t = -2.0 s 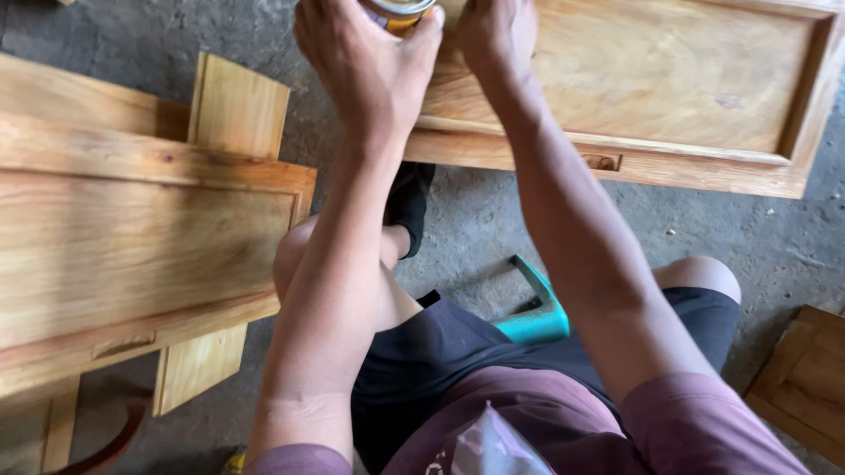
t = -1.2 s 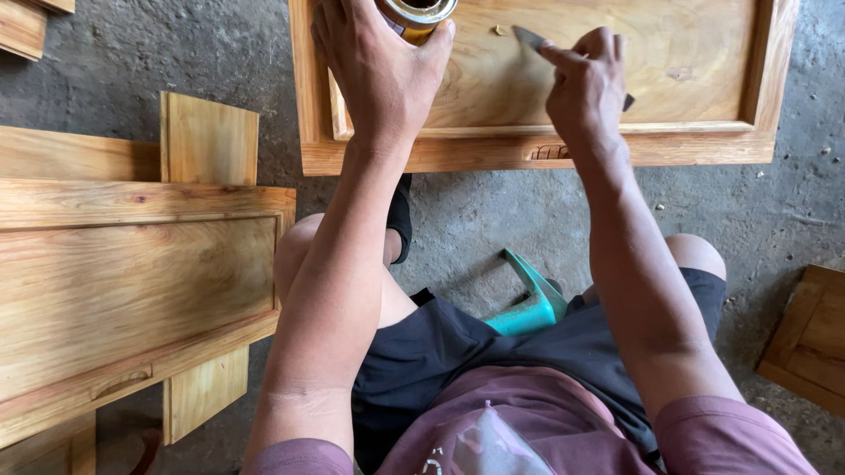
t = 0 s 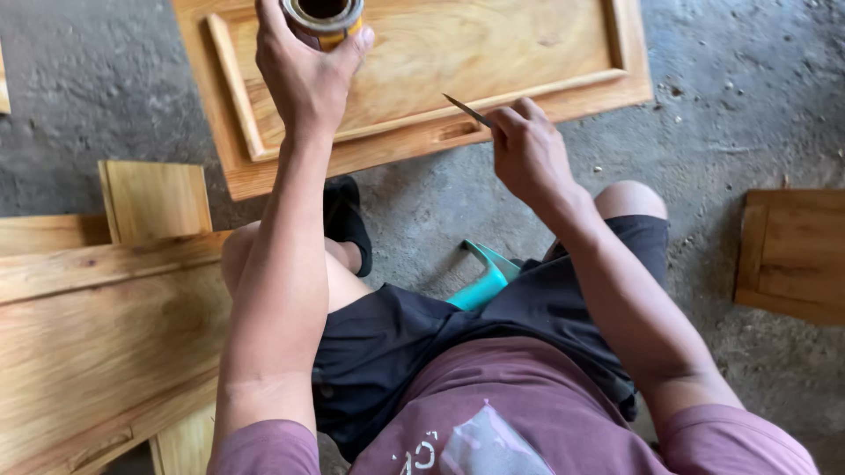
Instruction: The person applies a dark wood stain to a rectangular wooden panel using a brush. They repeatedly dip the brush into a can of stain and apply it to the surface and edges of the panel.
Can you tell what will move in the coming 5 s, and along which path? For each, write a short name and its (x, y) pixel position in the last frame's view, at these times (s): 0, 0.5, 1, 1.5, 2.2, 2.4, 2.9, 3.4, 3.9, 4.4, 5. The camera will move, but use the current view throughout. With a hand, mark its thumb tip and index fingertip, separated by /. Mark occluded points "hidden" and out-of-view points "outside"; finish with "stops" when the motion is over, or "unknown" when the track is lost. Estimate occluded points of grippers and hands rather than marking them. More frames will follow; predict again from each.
small open tin can: (323, 16) (580, 165) (587, 154) (634, 106) (619, 59) (639, 43) (598, 118) (499, 249) (498, 240) (459, 208) (455, 189)
small knife with dark handle: (478, 116) (621, 120) (623, 126) (686, 80) (674, 23) (701, 13) (647, 89) (518, 210) (551, 238) (574, 175) (535, 147)
framed wooden door panel: (416, 59) (416, 59) (416, 59) (428, 9) (424, 41) (451, 29) (459, 56) (492, 120) stops
left hand: (372, 27)/outside (595, 190)/(576, 129) (594, 192)/(541, 132) (291, 77)/(278, 103) outside (532, 174)/(509, 89) (437, 214)/(454, 162) (523, 273)/(496, 223) (490, 256)/(482, 214) (466, 227)/(436, 191) (471, 213)/(435, 172)
right hand: (498, 128)/(490, 122) (618, 130)/(602, 140) (617, 151)/(602, 147) (655, 97)/(650, 94) (639, 50)/(638, 63) (664, 37)/(658, 47) (618, 108)/(615, 99) (525, 244)/(515, 212) (585, 254)/(570, 234) (594, 183)/(588, 177) (547, 165)/(538, 147)

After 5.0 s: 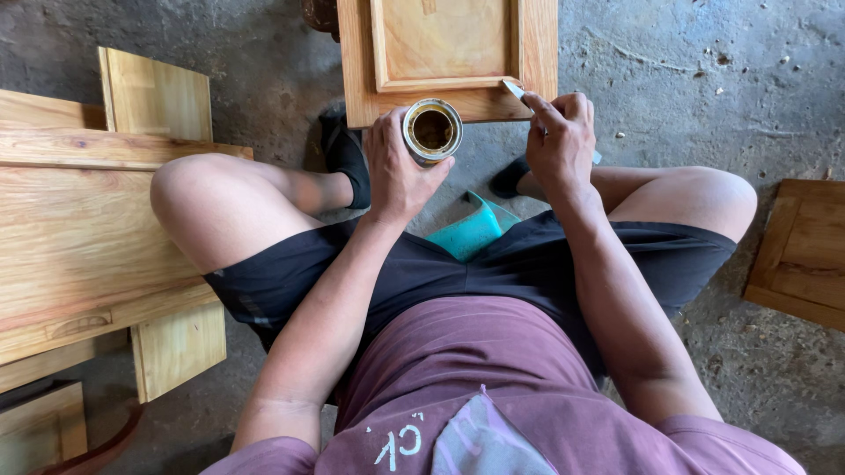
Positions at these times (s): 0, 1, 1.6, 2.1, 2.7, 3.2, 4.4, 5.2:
small knife with dark handle: (526, 98) (523, 96) (507, 99) (497, 101) (546, 78) (546, 94) (531, 135) (526, 105)
right hand: (537, 119)/(528, 97) (532, 120)/(524, 104) (517, 124)/(508, 104) (504, 118)/(497, 98) (530, 94)/(520, 85) (559, 107)/(548, 99) (546, 154)/(539, 136) (534, 125)/(525, 112)

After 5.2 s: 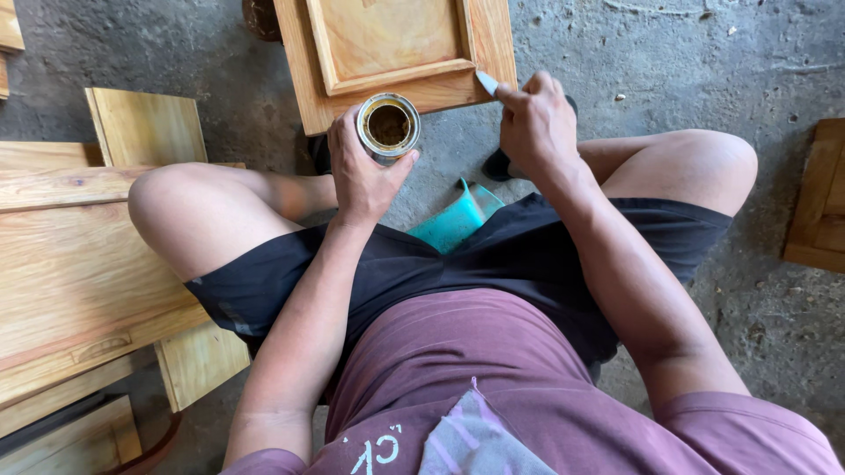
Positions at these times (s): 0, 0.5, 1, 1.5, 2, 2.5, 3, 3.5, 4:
small open tin can: (388, 128) (379, 130) (323, 120) (449, 191) (300, 107) (266, 100) (273, 102) (276, 101) (291, 98)
small knife with dark handle: (495, 88) (494, 103) (493, 104) (465, 190) (443, 126) (400, 111) (387, 126) (386, 125) (382, 70)
left hand: (414, 155)/(369, 109) (408, 153)/(360, 107) (363, 146)/(297, 109) (449, 206)/(430, 165) (329, 127)/(256, 100) (312, 113)/(231, 105) (317, 115)/(244, 101) (318, 115)/(245, 99) (331, 118)/(263, 97)
right hand: (506, 109)/(495, 96) (509, 111)/(495, 101) (516, 112)/(497, 106) (475, 194)/(469, 191) (467, 130)/(467, 132) (423, 120)/(400, 110) (412, 130)/(392, 123) (411, 125)/(391, 118) (414, 73)/(393, 67)

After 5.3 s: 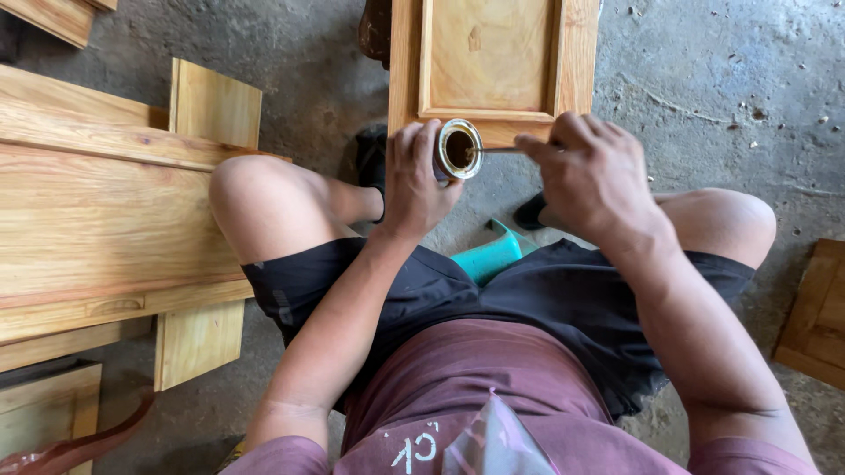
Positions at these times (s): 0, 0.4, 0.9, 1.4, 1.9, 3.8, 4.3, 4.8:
small open tin can: (456, 149) (468, 160) outside outside outside outside (517, 20) outside
small knife with dark handle: (506, 150) (490, 158) (577, 1) (532, 18) (512, 7) outside outside outside
framed wooden door panel: (492, 50) (492, 50) (492, 50) (492, 50) (492, 50) (492, 50) (492, 50) outside
left hand: (460, 170)/(437, 118) (466, 184)/(449, 125) outside outside outside outside (530, 62)/outside (528, 124)/(472, 104)
right hand: (552, 160)/(524, 145) (518, 158)/(512, 154) (603, 7)/(598, 10) (545, 36)/(548, 27) (522, 35)/(514, 10) outside (541, 11)/(517, 10) outside

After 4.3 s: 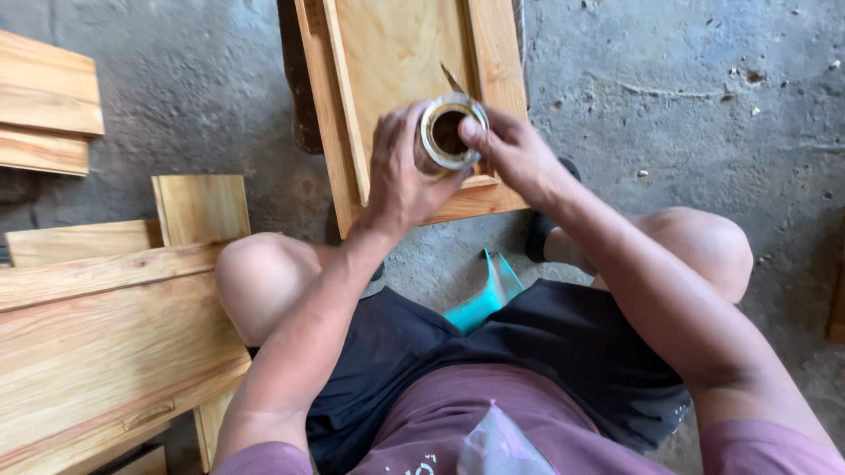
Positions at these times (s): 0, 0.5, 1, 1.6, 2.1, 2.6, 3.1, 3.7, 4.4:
small open tin can: (450, 135) (549, 71) (569, 82) (648, 79) (445, 201) (389, 102) (402, 91) (410, 93) (402, 93)
small knife with dark handle: (457, 86) (543, 75) (627, 64) (721, 56) (464, 153) (548, 98) (549, 98) (513, 119) (504, 124)
framed wooden door panel: (409, 73) (416, 96) (414, 94) (399, 92) (375, 107) stops
left hand: (472, 164)/(431, 98) (486, 210)/(434, 192) (434, 169)/(409, 214) (319, 165)/(300, 163) (472, 244)/(431, 171) (416, 126)/(360, 81) (428, 114)/(369, 63) (434, 115)/(380, 63) (429, 109)/(370, 64)
right hand: (468, 129)/(452, 117) (585, 55)/(575, 73) (593, 58)/(600, 57) (685, 59)/(691, 64) (465, 188)/(469, 158) (563, 115)/(558, 101) (560, 120)/(555, 105) (540, 125)/(530, 112) (513, 136)/(506, 121)

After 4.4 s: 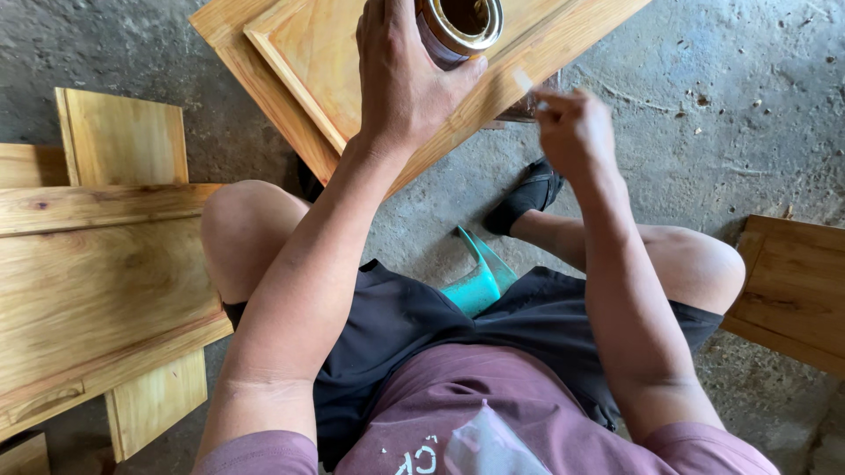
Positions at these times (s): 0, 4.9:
small open tin can: (458, 24) (238, 43)
small knife with dark handle: (531, 88) (419, 99)
left hand: (483, 53)/outside (286, 22)/(259, 39)
right hand: (539, 105)/(533, 85) (453, 83)/(440, 83)

